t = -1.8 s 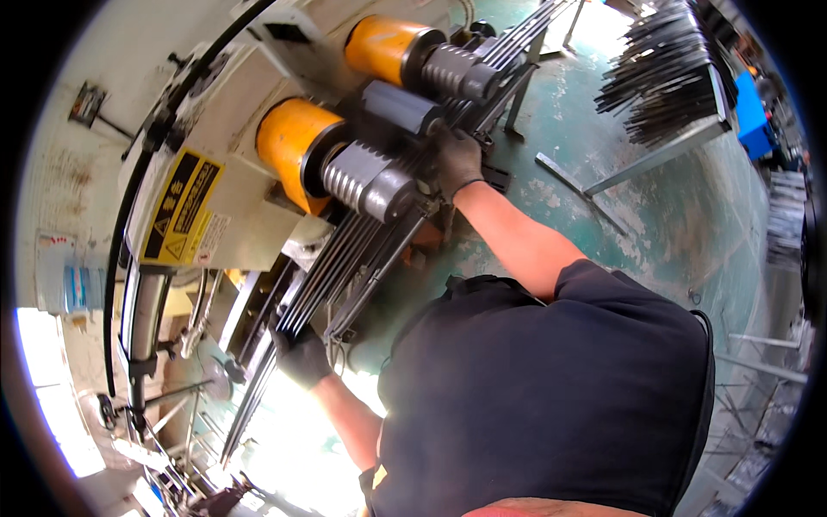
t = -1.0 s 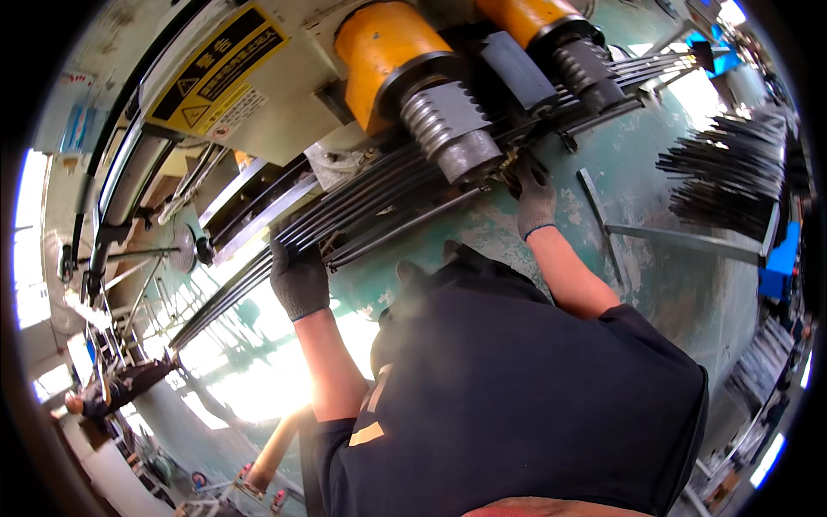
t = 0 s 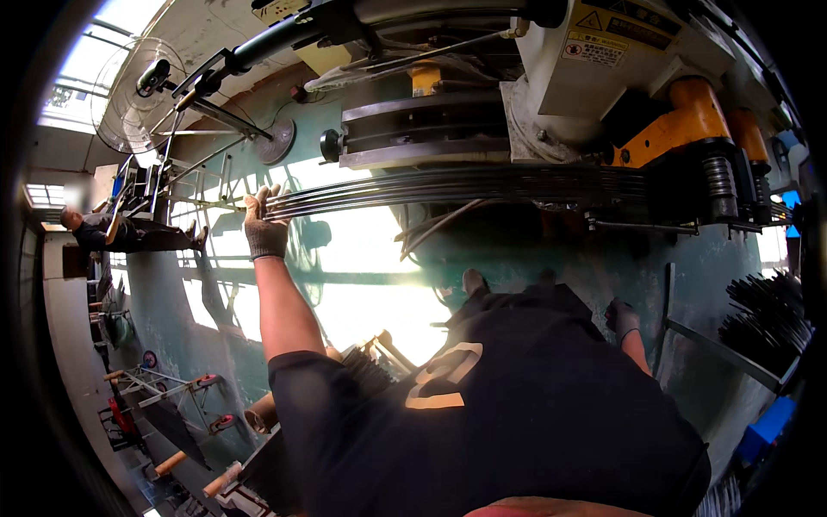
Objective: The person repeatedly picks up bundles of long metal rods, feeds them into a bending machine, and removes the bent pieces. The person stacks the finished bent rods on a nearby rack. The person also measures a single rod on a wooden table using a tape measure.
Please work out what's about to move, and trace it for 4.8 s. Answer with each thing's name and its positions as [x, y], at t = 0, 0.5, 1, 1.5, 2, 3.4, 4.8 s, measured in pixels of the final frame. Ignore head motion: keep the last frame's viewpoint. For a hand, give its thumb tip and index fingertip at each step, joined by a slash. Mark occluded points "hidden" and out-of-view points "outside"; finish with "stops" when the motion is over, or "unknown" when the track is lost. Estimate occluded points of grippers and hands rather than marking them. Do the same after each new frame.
bundle of long dark metal rods: [594, 185] [617, 185] [624, 211] [624, 211] [624, 211] [716, 203] [708, 208]
left hand: [244, 197]/[268, 188] [250, 194]/[270, 184] [424, 284]/[424, 272] [473, 266]/[473, 261] [498, 277]/[498, 278] unknown
right hand: [615, 298]/[612, 306] [619, 304]/[616, 312] [614, 283]/[617, 282] [618, 263]/[621, 257] [653, 268]/[652, 268] [711, 179]/[715, 163] [716, 169]/[711, 165]

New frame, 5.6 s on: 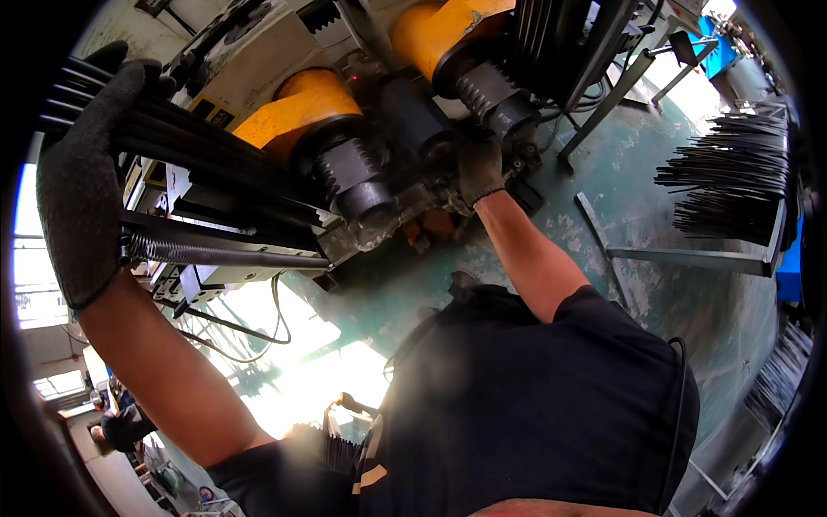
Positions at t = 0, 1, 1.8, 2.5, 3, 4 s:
bundle of long dark metal rods: [420, 191] [425, 188] [422, 296] outside hidden hidden
left hand: [110, 107]/[135, 68] [115, 155]/[141, 98] outside outside outside outside
right hand: [452, 128]/[444, 125] [449, 145]/[441, 143] [419, 224]/[413, 226] outside unknown

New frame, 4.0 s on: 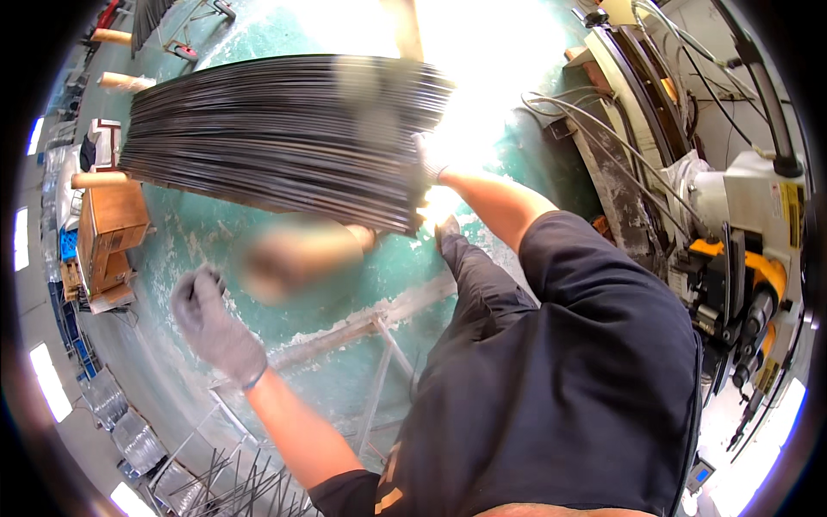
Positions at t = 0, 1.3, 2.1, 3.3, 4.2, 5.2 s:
bundle of long dark metal rods: hidden [291, 130] [268, 142] [596, 288] [726, 307] [723, 307]
left hand: [208, 283]/[209, 277] [268, 209]/[263, 203] [271, 191]/[265, 187] [521, 130]/[521, 123] [690, 80]/[694, 90] [709, 120]/[711, 128]
right hand: [409, 165]/[416, 135] [406, 151]/[413, 154] [367, 182]/[389, 183] [651, 372]/[653, 366] [721, 355]/[715, 353] [718, 321]/[715, 327]

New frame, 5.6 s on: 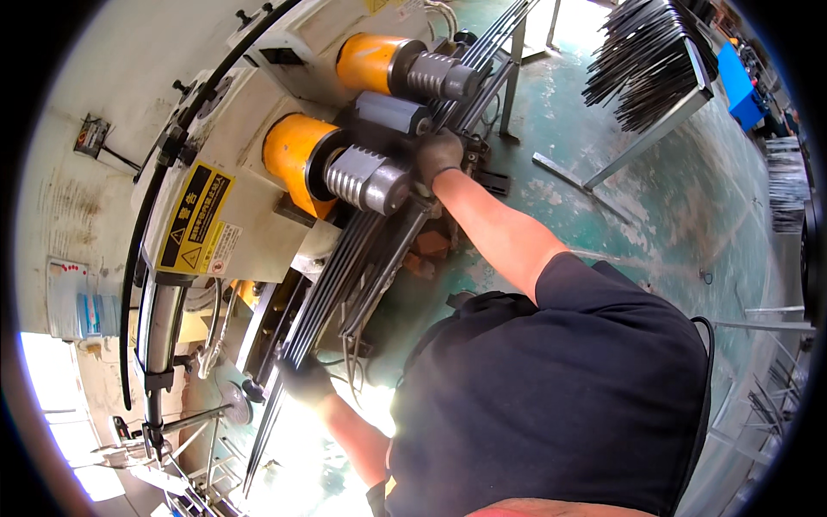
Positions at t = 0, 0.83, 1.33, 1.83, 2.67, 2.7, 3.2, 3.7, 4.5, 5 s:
bundle of long dark metal rods: [403, 174] [395, 212] [368, 234] [357, 269] [416, 235] [393, 246] [393, 246] [393, 246] [405, 165] [418, 168]
left hand: [276, 357]/[281, 344] [297, 334]/[301, 318] [276, 437]/[274, 412] [233, 473]/[241, 454] [258, 487]/[259, 467] [267, 482]/[270, 463] [376, 386]/[377, 385] [358, 368]/[357, 368] [229, 394]/[229, 371] [124, 300]/[131, 287]
right hand: [417, 132]/[419, 135] [449, 195]/[447, 202] [466, 239]/[469, 248] [486, 296]/[496, 297] [472, 277]/[479, 270] [474, 271]/[479, 265] [480, 242]/[483, 238] [497, 241]/[500, 236] [425, 117]/[417, 119] [405, 115]/[403, 112]

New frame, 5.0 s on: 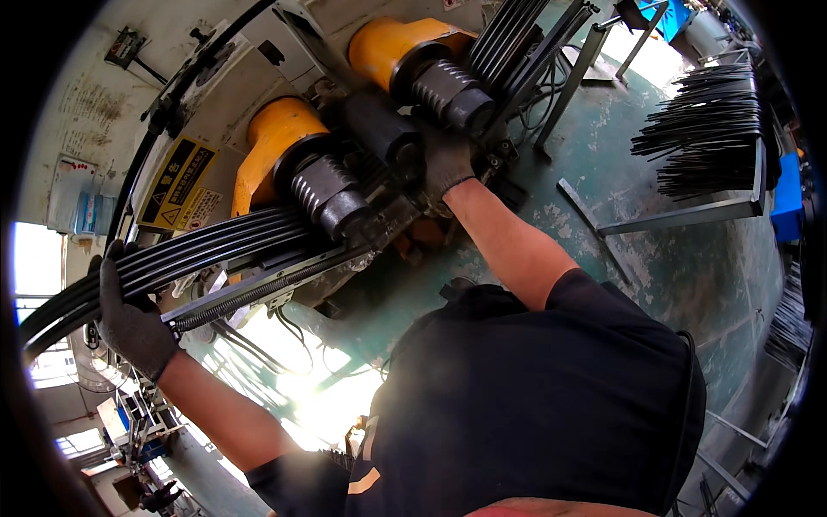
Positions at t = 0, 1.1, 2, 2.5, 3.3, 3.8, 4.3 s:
bundle of long dark metal rods: [394, 187] [390, 194] [388, 192] [389, 192] [393, 189] [406, 196] [402, 325]
left hand: [95, 280]/[103, 261] [144, 103]/[150, 95] [85, 103]/[101, 62] [128, 143]/[124, 116] [118, 178]/[114, 154] [142, 114]/[121, 110] outside
right hand: [404, 121]/[407, 114] [415, 114]/[417, 118] [411, 115]/[412, 117] [417, 130]/[406, 131] [421, 138]/[411, 129] [430, 134]/[424, 127] [398, 216]/[396, 204]

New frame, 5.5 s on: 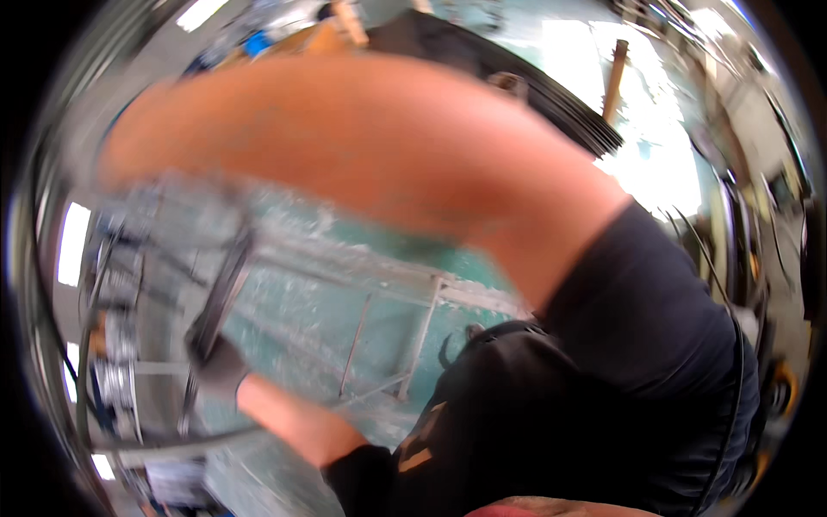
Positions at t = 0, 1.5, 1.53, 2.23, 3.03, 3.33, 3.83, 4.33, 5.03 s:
bundle of long dark metal rods: [194, 194] [124, 330] [120, 317] [94, 376] [220, 258] hidden hidden hidden hidden
left hand: [194, 338]/[194, 326] [199, 333]/[200, 321] [201, 337]/[201, 322] [277, 385]/[290, 375] [396, 286]/[402, 288] [442, 137]/[443, 143] [516, 84]/[513, 85] stops
right hand: [172, 191]/[170, 164] [289, 340]/[260, 340] [268, 353]/[239, 354] [93, 403]/[94, 390] [387, 261]/[378, 255] [554, 174]/[566, 162] [550, 160]/[569, 156] [552, 162]/[566, 162] [563, 153]/[567, 159]

